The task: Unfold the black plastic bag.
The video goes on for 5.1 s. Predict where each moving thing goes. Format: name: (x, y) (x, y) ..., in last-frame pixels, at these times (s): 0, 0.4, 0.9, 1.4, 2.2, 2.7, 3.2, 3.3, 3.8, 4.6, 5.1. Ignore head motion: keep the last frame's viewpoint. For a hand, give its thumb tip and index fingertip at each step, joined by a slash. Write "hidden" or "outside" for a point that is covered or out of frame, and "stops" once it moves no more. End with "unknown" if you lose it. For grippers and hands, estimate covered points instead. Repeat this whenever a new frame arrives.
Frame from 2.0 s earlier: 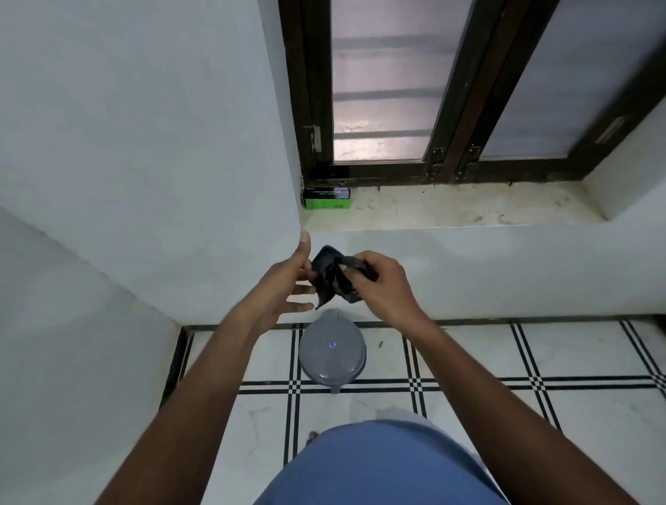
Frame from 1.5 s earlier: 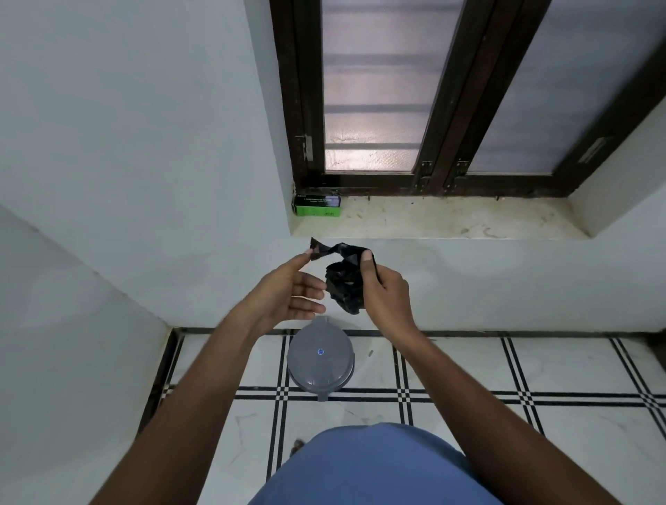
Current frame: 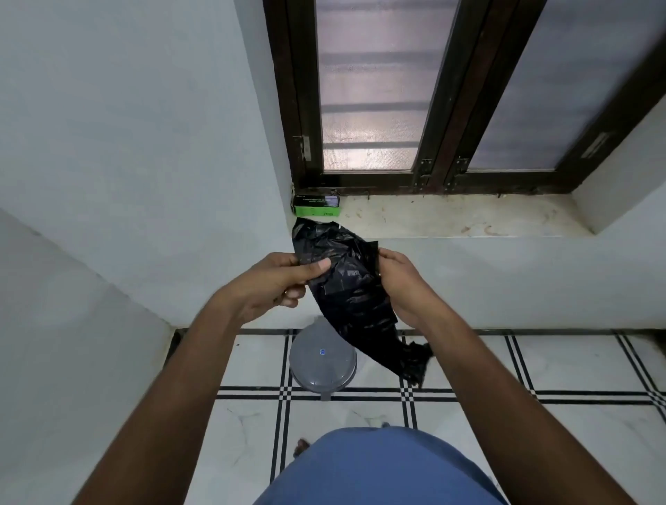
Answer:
black plastic bag: (354, 295) (323, 234) (283, 229) (337, 274) (348, 303) (328, 271) (330, 269) (325, 269) (326, 279) (330, 261) (325, 294)
left hand: (328, 259)/(325, 276) (310, 245)/(313, 244) (269, 261)/(248, 277) (335, 260)/(322, 249) (322, 274)/(321, 282) (287, 252)/(296, 264) (318, 281)/(306, 285) (304, 266)/(298, 270) (272, 257)/(277, 261) (274, 261)/(283, 259) (311, 240)/(315, 246)
right hand: (361, 255)/(349, 265) (330, 271)/(321, 295) (351, 269)/(351, 277) (341, 251)/(364, 279) (339, 256)/(337, 258) (362, 249)/(367, 260) (330, 261)/(330, 273) (337, 260)/(337, 272) (354, 273)/(368, 245) (375, 224)/(389, 255) (322, 242)/(328, 252)

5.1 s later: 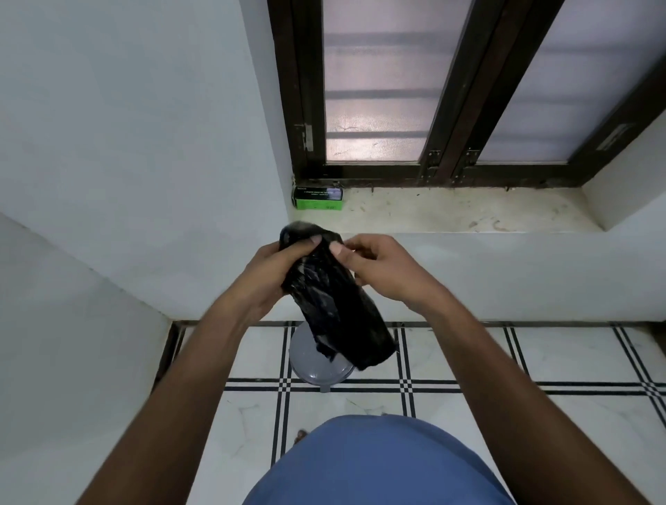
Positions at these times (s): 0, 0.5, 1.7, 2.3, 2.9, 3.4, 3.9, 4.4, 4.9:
black plastic bag: (333, 300) (343, 284) (340, 262) (321, 308) (334, 325) (326, 172) (327, 284) (338, 408) (330, 361)
left hand: (318, 242)/(322, 247) (272, 279)/(273, 285) (298, 270)/(292, 272) (301, 279)/(310, 286) (269, 308)/(267, 310) (198, 194)/(195, 158) (241, 266)/(242, 253) (268, 376)/(260, 389) (307, 337)/(295, 320)
right hand: (331, 245)/(335, 254) (356, 255)/(376, 242) (384, 233)/(364, 241) (338, 316)/(359, 224) (391, 324)/(399, 316) (433, 182)/(429, 156) (411, 246)/(407, 215) (396, 374)/(389, 378) (376, 309)/(371, 316)

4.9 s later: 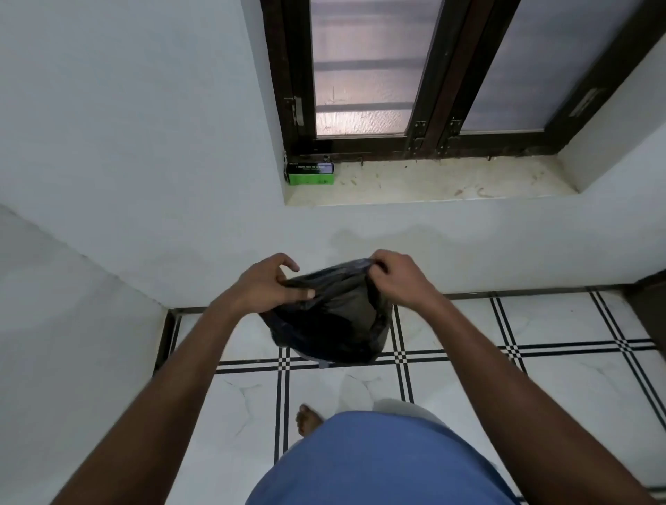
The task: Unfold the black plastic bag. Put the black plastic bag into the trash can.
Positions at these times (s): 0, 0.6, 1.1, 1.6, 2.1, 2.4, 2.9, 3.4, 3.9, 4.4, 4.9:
black plastic bag: (333, 314) (395, 320) (395, 341) (362, 372) (330, 350) (316, 327) (312, 330) (309, 318) (313, 322) stops
left hand: (311, 292)/(298, 279) (340, 300)/(344, 299) (353, 319)/(357, 317) (327, 352)/(334, 353) (285, 331)/(297, 324) (283, 312)/(290, 308) (286, 318)/(289, 321) (287, 309)/(288, 309) (288, 326)/(288, 329) (306, 321)/(297, 324) (289, 314)/(292, 314)
right hand: (373, 266)/(369, 272) (412, 275)/(406, 283) (439, 289)/(436, 306) (397, 318)/(391, 324) (354, 313)/(342, 326) (344, 302)/(339, 315) (334, 302)/(337, 314) (333, 302)/(335, 307) (335, 321)/(348, 322) (330, 324)/(329, 312) (330, 311)/(331, 314)

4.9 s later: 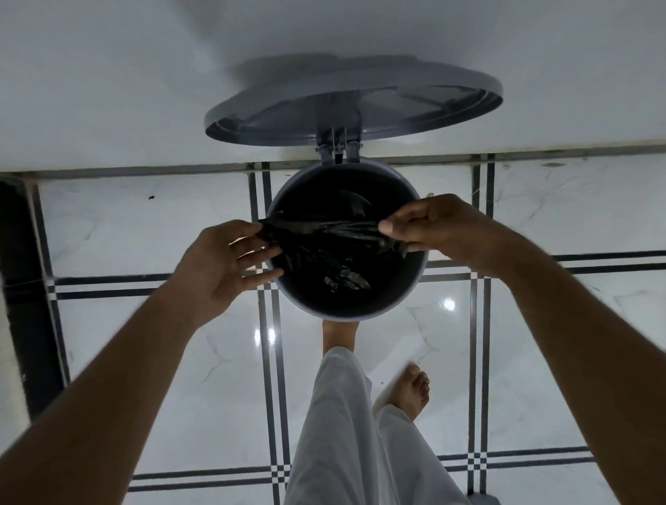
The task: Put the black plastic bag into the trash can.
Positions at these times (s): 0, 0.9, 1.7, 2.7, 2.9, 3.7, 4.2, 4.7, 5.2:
black plastic bag: (333, 253) (336, 219) (339, 229) (344, 238) (345, 236) (342, 239) (341, 240) (341, 236) (336, 239)
left hand: (255, 234)/(263, 233) (281, 160)/(283, 168) (258, 252)/(261, 260) (295, 308)/(300, 299) (297, 308)/(291, 312) (315, 327)/(306, 320) (317, 321)/(307, 322) (254, 280)/(259, 290) (248, 273)/(258, 269)
right hand: (383, 230)/(382, 231) (408, 153)/(410, 169) (427, 234)/(428, 254) (419, 276)/(416, 272) (416, 292)/(415, 288) (406, 289)/(406, 292) (402, 299)/(402, 296) (402, 297)/(405, 287) (427, 232)/(417, 242)

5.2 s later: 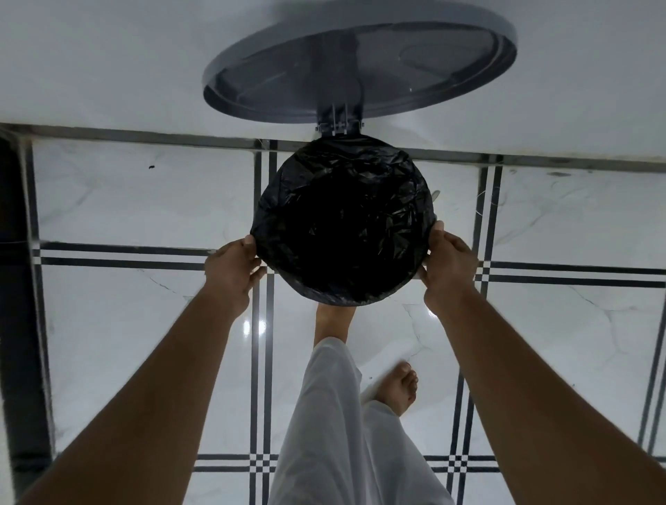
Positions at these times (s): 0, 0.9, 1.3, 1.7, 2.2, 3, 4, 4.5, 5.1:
black plastic bag: (343, 220) (344, 219) (346, 218) (339, 210) (333, 211) (351, 217) (347, 220) (350, 218) (353, 218)
left hand: (249, 248)/(261, 244) (293, 140)/(304, 157) (291, 168)/(275, 164) (355, 231)/(344, 237) (358, 217)/(332, 205) (304, 191)/(272, 188) (279, 144)/(288, 157) (269, 267)/(300, 270) (312, 157)/(318, 165)
right hand: (437, 222)/(425, 231) (402, 149)/(395, 153) (408, 154)/(400, 157) (413, 156)/(409, 147) (417, 163)/(413, 147) (413, 167)/(418, 161) (435, 123)/(420, 135) (433, 246)/(407, 241) (399, 152)/(404, 147)

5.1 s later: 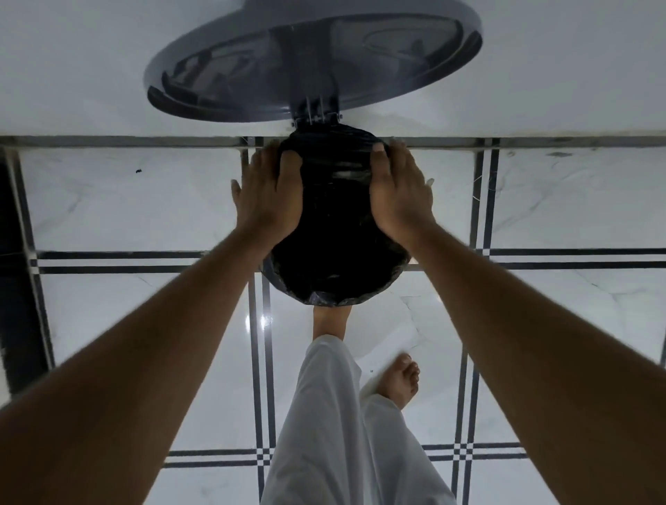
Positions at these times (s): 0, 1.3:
left hand: (287, 155)/(297, 163) (287, 217)/(294, 206)
right hand: (379, 145)/(388, 138) (402, 208)/(389, 205)

